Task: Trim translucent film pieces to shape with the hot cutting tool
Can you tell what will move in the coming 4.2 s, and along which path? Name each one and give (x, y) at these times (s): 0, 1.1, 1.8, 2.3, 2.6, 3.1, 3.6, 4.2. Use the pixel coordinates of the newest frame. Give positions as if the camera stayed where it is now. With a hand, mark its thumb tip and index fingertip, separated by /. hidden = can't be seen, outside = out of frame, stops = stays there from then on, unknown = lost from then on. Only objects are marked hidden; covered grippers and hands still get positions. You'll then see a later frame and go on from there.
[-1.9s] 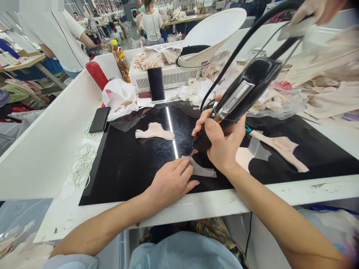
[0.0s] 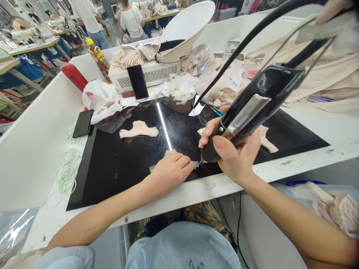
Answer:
black hot cutting tool: (251, 108) (261, 104) (256, 104) (252, 106) (262, 110) (257, 110) (222, 102) (183, 110)
left hand: (190, 168)/(188, 170) (193, 166)/(189, 172) (192, 165)/(190, 171) (193, 167)/(189, 172) (192, 168)/(189, 172) (192, 172)/(191, 170) (158, 176)/(158, 166) (157, 175)/(156, 167)
right hand: (210, 140)/(225, 121) (214, 135)/(231, 119) (211, 134)/(229, 116) (210, 134)/(227, 119) (217, 139)/(233, 126) (214, 138)/(230, 121) (187, 134)/(204, 118) (152, 140)/(168, 119)

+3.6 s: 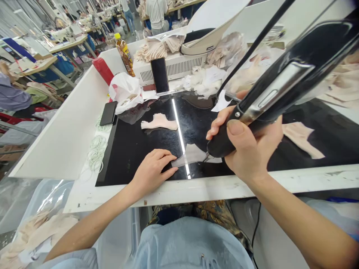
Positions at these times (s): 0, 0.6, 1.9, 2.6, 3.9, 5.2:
black hot cutting tool: (276, 87) (224, 97) (214, 112) (203, 112) (230, 87) (228, 93)
left hand: (175, 167)/(176, 159) (175, 167)/(174, 159) (173, 176)/(177, 170) (175, 180)/(177, 171) (173, 165)/(178, 160) (186, 179)/(194, 147)
right hand: (223, 124)/(245, 107) (184, 127)/(201, 108) (178, 141)/(194, 124) (171, 143)/(186, 126) (184, 130)/(204, 101) (190, 121)/(208, 98)

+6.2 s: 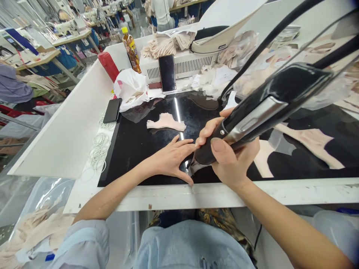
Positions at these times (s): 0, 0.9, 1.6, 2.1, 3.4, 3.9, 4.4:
black hot cutting tool: (261, 111) (316, 91) (339, 96) (333, 101) (272, 87) (285, 94) (273, 98)
translucent film piece: (196, 164) (204, 158) (203, 158) (195, 154) (188, 150) (194, 157) (194, 157)
left hand: (195, 185)/(203, 146) (192, 177)/(189, 169) (183, 161)/(184, 159) (178, 144)/(183, 141) (193, 175)/(196, 149) (201, 182)/(204, 152) (200, 184)/(203, 152)
right hand: (207, 139)/(223, 117) (244, 125)/(263, 101) (256, 128)/(284, 109) (253, 133)/(281, 114) (220, 114)/(242, 96) (227, 120)/(248, 102) (219, 121)/(241, 104)

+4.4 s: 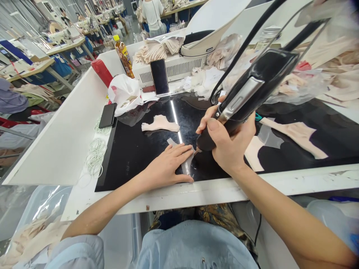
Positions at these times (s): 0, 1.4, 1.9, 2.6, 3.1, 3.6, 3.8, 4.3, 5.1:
black hot cutting tool: (248, 97) (227, 112) (227, 111) (242, 99) (239, 100) (233, 108) (231, 109) (235, 117) (240, 126)
left hand: (196, 183)/(197, 151) (192, 182)/(194, 155) (191, 180)/(195, 160) (190, 183)/(193, 161) (189, 183)/(189, 162) (189, 182)/(189, 163) (189, 182)/(191, 163) (189, 183)/(194, 158) (188, 183)/(193, 157)
right hand: (204, 121)/(223, 104) (187, 139)/(203, 121) (188, 137)/(202, 122) (202, 124)/(218, 112) (201, 121)/(214, 114) (196, 131)/(210, 122) (194, 130)/(207, 120) (194, 140)/(207, 123) (197, 151)/(208, 129)

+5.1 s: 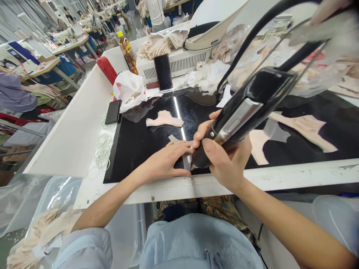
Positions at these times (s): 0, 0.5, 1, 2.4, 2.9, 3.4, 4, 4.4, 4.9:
black hot cutting tool: (243, 116) (225, 120) (237, 109) (297, 85) (256, 91) (250, 97) (265, 102) (263, 102) (266, 100)
translucent film piece: (186, 152) (184, 153) (183, 151) (202, 150) (203, 153) (201, 154) (202, 154) stops
left hand: (192, 175)/(197, 151) (183, 167)/(190, 150) (179, 162)/(183, 153) (194, 156)/(199, 149) (196, 162)/(204, 152) (197, 164)/(204, 152) (197, 164)/(205, 150) (196, 162)/(204, 151) (194, 169)/(205, 157)
right hand: (201, 140)/(212, 121) (194, 139)/(210, 129) (207, 124)/(224, 117) (245, 106)/(266, 95) (218, 110)/(232, 100) (211, 118)/(226, 108) (221, 125)/(239, 106) (221, 121)/(237, 108) (221, 121)/(240, 112)

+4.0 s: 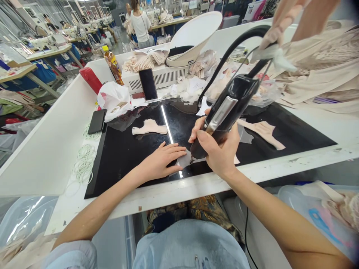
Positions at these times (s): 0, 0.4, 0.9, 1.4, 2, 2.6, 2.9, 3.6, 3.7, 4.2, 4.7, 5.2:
black hot cutting tool: (224, 114) (223, 114) (224, 112) (218, 115) (216, 116) (212, 120) (211, 125) (244, 108) (252, 104) (247, 104) (243, 108) (257, 104)
left hand: (182, 169)/(188, 155) (181, 166)/(188, 155) (180, 174)/(189, 162) (181, 172)/(188, 162) (182, 175)/(188, 161) (182, 178)/(190, 160) (182, 179)/(189, 160) (182, 182)/(190, 159) (182, 182)/(189, 160) (193, 172)/(199, 157) stops
right hand: (195, 133)/(208, 116) (194, 129)/(207, 118) (195, 129)/(209, 121) (189, 132)/(202, 120) (188, 133)/(202, 123) (185, 136)/(197, 126) (182, 143)/(194, 130) (208, 124)/(222, 117) (216, 121)/(230, 113) (214, 119)/(228, 113) (214, 119)/(227, 112) (223, 117)/(237, 111)

